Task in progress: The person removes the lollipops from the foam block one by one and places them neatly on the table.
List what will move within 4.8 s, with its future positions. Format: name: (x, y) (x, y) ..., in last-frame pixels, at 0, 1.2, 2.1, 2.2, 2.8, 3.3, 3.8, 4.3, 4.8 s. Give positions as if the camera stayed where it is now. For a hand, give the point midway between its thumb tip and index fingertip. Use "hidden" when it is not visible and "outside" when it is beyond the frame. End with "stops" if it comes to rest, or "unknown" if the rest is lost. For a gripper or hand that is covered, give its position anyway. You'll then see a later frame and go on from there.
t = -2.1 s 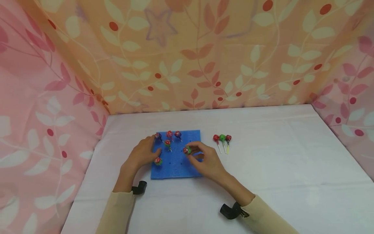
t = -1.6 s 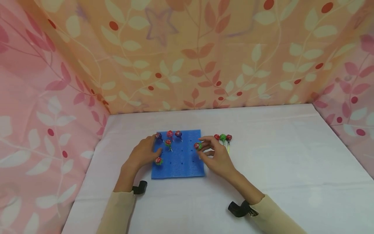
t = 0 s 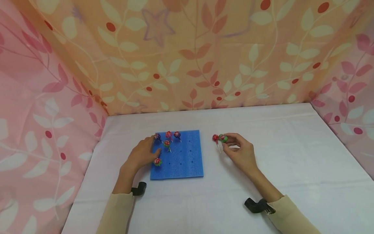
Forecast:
green-wrapped lollipop: (223, 138) (230, 137) (235, 137) stops
right hand: (224, 141) (231, 139) (236, 139) (236, 139) (235, 139) (236, 137) (228, 137) (216, 140) (204, 142)

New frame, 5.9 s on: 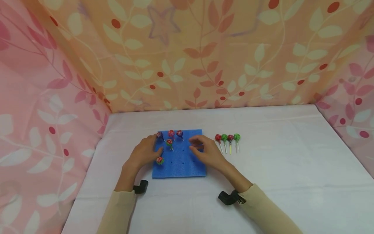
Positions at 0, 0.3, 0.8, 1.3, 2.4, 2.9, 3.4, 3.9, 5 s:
green-wrapped lollipop: (169, 142) (169, 142) (169, 142) (169, 142) (169, 145) (169, 144) (169, 145) (174, 145) (199, 143)
right hand: (189, 146) (183, 146) (176, 144) (171, 144) (167, 146) (167, 144) (168, 144) (172, 146) (198, 145)

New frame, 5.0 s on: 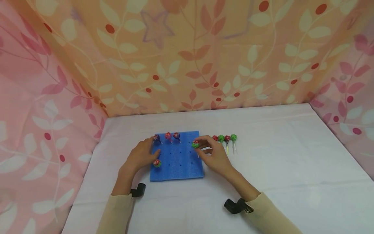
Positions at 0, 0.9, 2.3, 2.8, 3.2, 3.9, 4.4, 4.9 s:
green-wrapped lollipop: (196, 145) (210, 143) (227, 139) (234, 137) (237, 136) (241, 137) stops
right hand: (195, 146) (209, 144) (227, 141) (234, 138) (237, 137) (242, 139) stops

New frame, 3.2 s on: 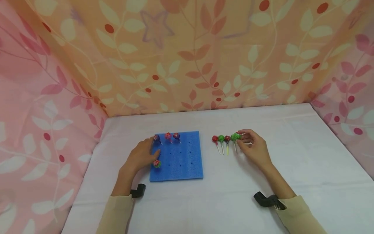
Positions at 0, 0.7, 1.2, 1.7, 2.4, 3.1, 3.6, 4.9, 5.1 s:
right hand: (238, 137) (242, 140) (243, 139) (242, 139) (241, 136) (209, 141) (185, 149) (157, 163) (156, 165)

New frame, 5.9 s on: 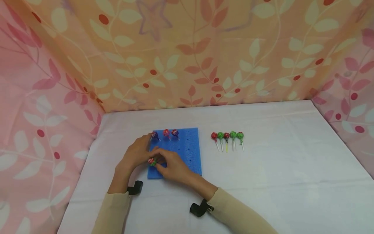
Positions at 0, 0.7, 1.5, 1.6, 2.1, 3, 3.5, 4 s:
green-wrapped lollipop: (153, 161) (151, 159) (168, 152) (170, 152) (185, 148) (211, 137) (222, 136) (233, 132)
right hand: (151, 162) (150, 160) (167, 156) (170, 155) (184, 150) (210, 140) (222, 138) (232, 134)

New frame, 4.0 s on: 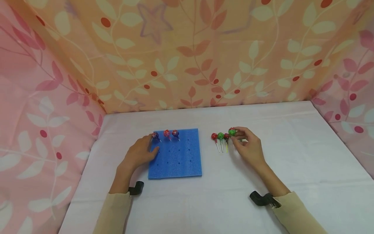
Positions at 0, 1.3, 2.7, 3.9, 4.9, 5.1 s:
green-wrapped lollipop: (233, 132) (247, 133) stops
right hand: (232, 134) (249, 136) (250, 134) (219, 134) (192, 136) (189, 135)

